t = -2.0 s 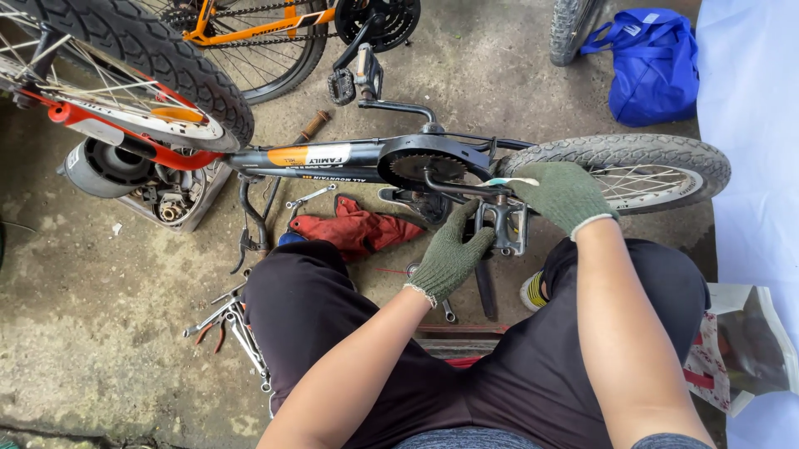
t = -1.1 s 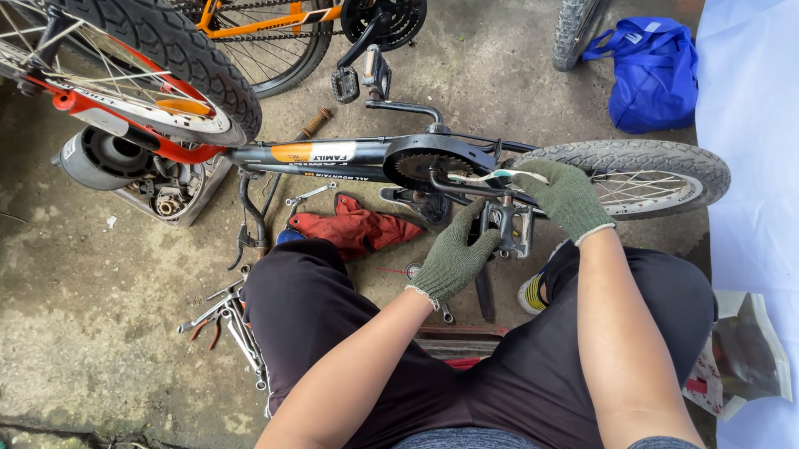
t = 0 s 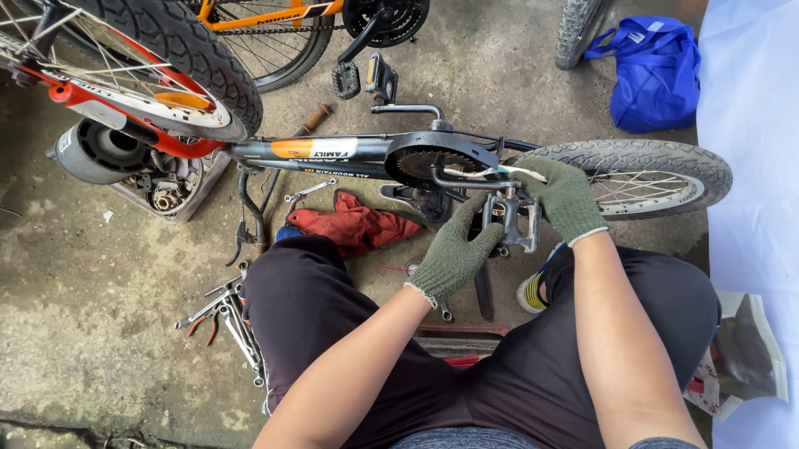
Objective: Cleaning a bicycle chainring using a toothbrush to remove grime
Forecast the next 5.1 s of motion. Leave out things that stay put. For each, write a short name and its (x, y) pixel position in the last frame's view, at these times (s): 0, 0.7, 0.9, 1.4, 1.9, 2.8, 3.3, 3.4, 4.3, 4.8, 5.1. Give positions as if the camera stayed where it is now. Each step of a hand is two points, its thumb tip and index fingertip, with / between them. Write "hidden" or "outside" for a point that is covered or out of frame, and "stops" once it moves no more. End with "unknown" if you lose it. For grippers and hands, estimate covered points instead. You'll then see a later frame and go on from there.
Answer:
right hand: (516, 183)/(518, 172) (520, 186)/(518, 174) (533, 176)/(533, 165) (522, 178)/(523, 167) (510, 178)/(509, 186) (517, 187)/(517, 178) (515, 185)/(513, 172) (519, 175)/(520, 160) (522, 174)/(524, 163) (517, 176)/(520, 162) (521, 189)/(523, 177)

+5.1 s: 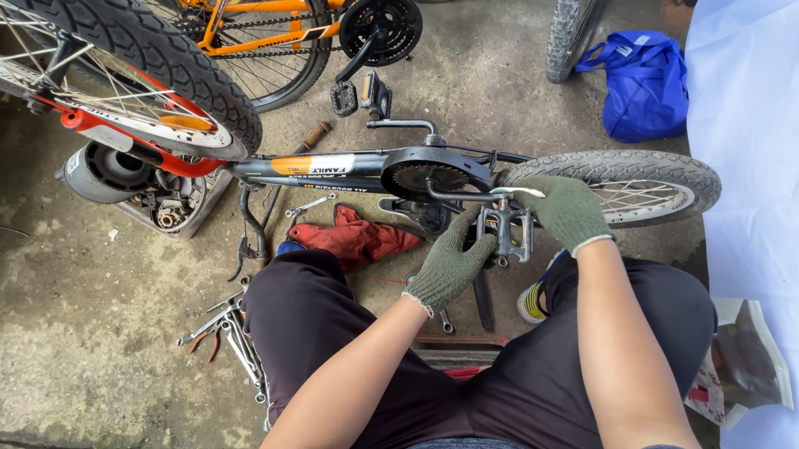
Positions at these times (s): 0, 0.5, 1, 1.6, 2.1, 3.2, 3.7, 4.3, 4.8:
white and teal toothbrush: (503, 190) (489, 188) (467, 188) (493, 192) (511, 195) (501, 196) (472, 203) (488, 184) (499, 190)
left hand: (482, 231)/(471, 207) (486, 235)/(474, 211) (456, 224)/(446, 211) (429, 201)/(404, 176) (427, 192)/(401, 170) (423, 198)/(401, 173) (425, 205)/(417, 172) (396, 169)/(393, 129) (397, 169)/(402, 137)
right hand: (518, 199)/(520, 188) (507, 200)/(511, 185) (488, 197)/(494, 183) (511, 206)/(521, 193) (532, 208)/(539, 195) (518, 205)/(525, 199) (496, 215)/(496, 196) (519, 193)/(523, 182) (525, 201)/(530, 192)

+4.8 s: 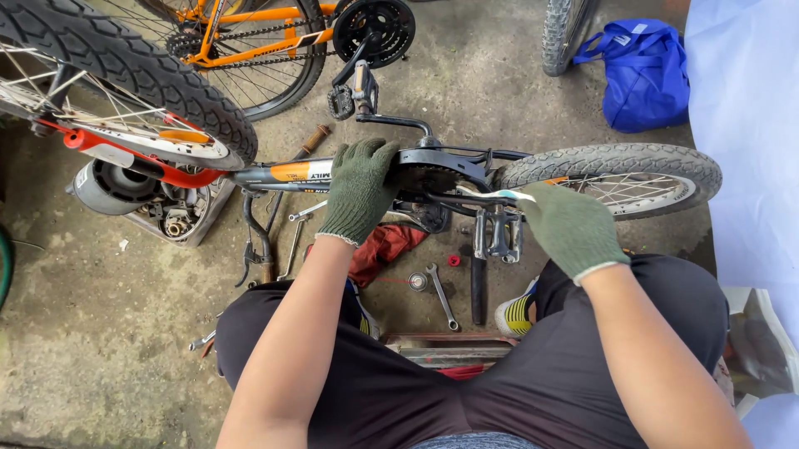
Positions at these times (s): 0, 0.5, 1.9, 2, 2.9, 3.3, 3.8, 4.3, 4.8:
white and teal toothbrush: (497, 193) (503, 191) (502, 188) (484, 191) (490, 185) (446, 191) (459, 193) (499, 190) (464, 187)
left hand: (395, 176)/(399, 144) (401, 173)/(404, 142) (410, 176)/(406, 149) (411, 174)/(406, 150) (400, 173)/(402, 145) (397, 165)/(399, 152) (403, 172)/(402, 155) (489, 244)/(463, 232) (497, 248)/(481, 251)
right hand: (523, 204)/(529, 194) (526, 197)/(532, 187) (525, 199)/(537, 186) (507, 206)/(517, 191) (519, 210)/(522, 190) (471, 206)/(477, 196) (487, 207)/(489, 192) (523, 204)/(531, 189) (489, 196)/(493, 181)

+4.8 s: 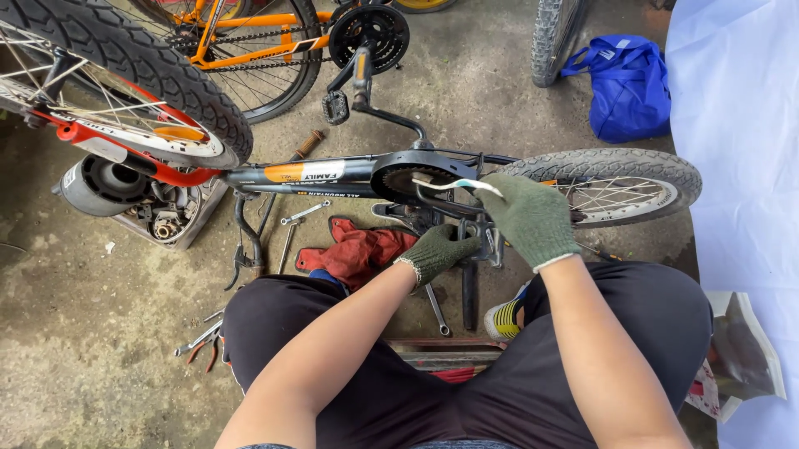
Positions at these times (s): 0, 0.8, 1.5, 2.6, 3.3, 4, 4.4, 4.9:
white and teal toothbrush: (458, 183) (482, 188) (472, 196) (465, 191) (502, 182) (500, 194) (500, 181) (488, 179)
metal bicycle pedal on crank: (481, 242) (420, 238) (412, 239) stops
left hand: (488, 245)/(472, 250) (416, 237)/(414, 241) (411, 202)/(396, 181) (417, 196)/(407, 186) (411, 199)/(404, 185) (413, 198)/(401, 178) (410, 197)/(398, 174) (406, 199)/(393, 173)
right hand: (482, 192)/(486, 178) (504, 202)/(512, 190) (494, 204)/(498, 192) (487, 199)/(490, 184) (526, 192)/(529, 176) (516, 201)/(521, 187) (521, 191)/(528, 174) (503, 188)/(510, 173)

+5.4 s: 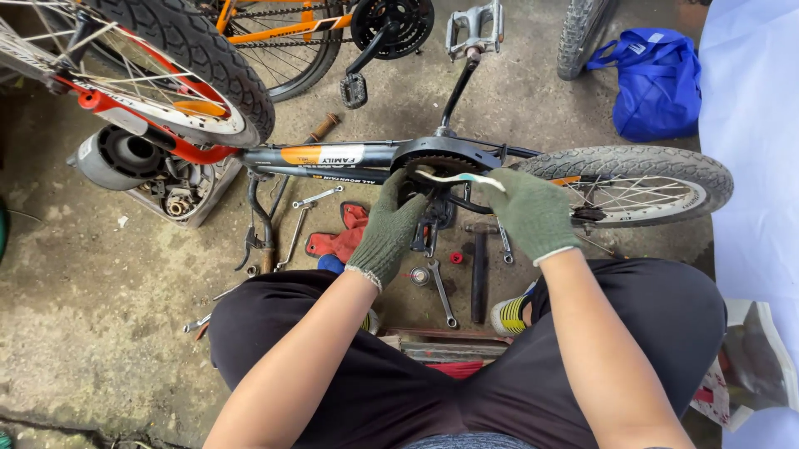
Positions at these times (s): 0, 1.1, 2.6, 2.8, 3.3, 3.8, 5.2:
white and teal toothbrush: (462, 177) (479, 190) (482, 187) (459, 189) (456, 191) (454, 191) (474, 187)
metal bicycle pedal on crank: (423, 234) (386, 226) (365, 211) (366, 212) (368, 208) stops
left hand: (427, 197)/(412, 165) (392, 226)/(386, 225) (359, 201)/(352, 201) (359, 201)/(353, 198) (360, 199)/(357, 196) stops
right hand: (484, 189)/(490, 174) (500, 200)/(506, 191) (502, 202)/(512, 190) (480, 202)/(487, 193) (480, 206)/(488, 196) (479, 206)/(486, 191) (495, 209)/(501, 208)

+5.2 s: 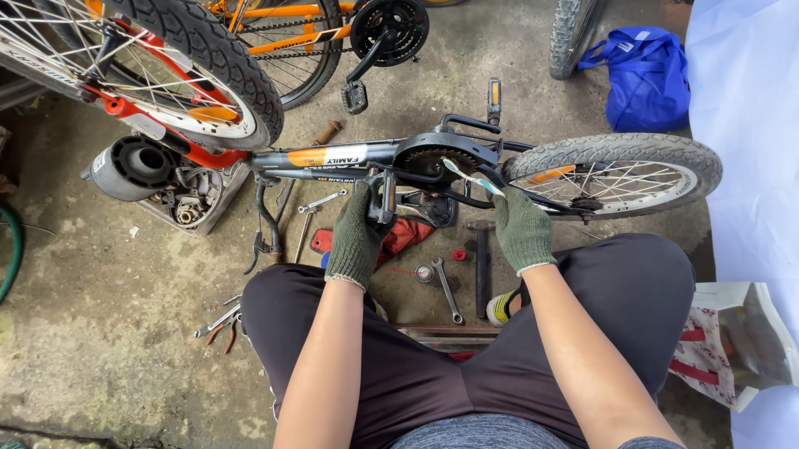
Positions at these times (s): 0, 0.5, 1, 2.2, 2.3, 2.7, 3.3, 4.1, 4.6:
white and teal toothbrush: (474, 178) (453, 178) (454, 172) (498, 175) (473, 172) (489, 176) (454, 174) (478, 175) (469, 179)
left hand: (364, 190)/(366, 190) (368, 184)/(357, 176) stops
right hand: (495, 198)/(501, 198) (475, 193)/(482, 179) (474, 185)/(483, 182) (514, 190)/(517, 192) (489, 183)/(495, 188) (504, 193)/(509, 196) (472, 184)/(477, 188) (493, 189)/(499, 196) (481, 196)/(485, 202)

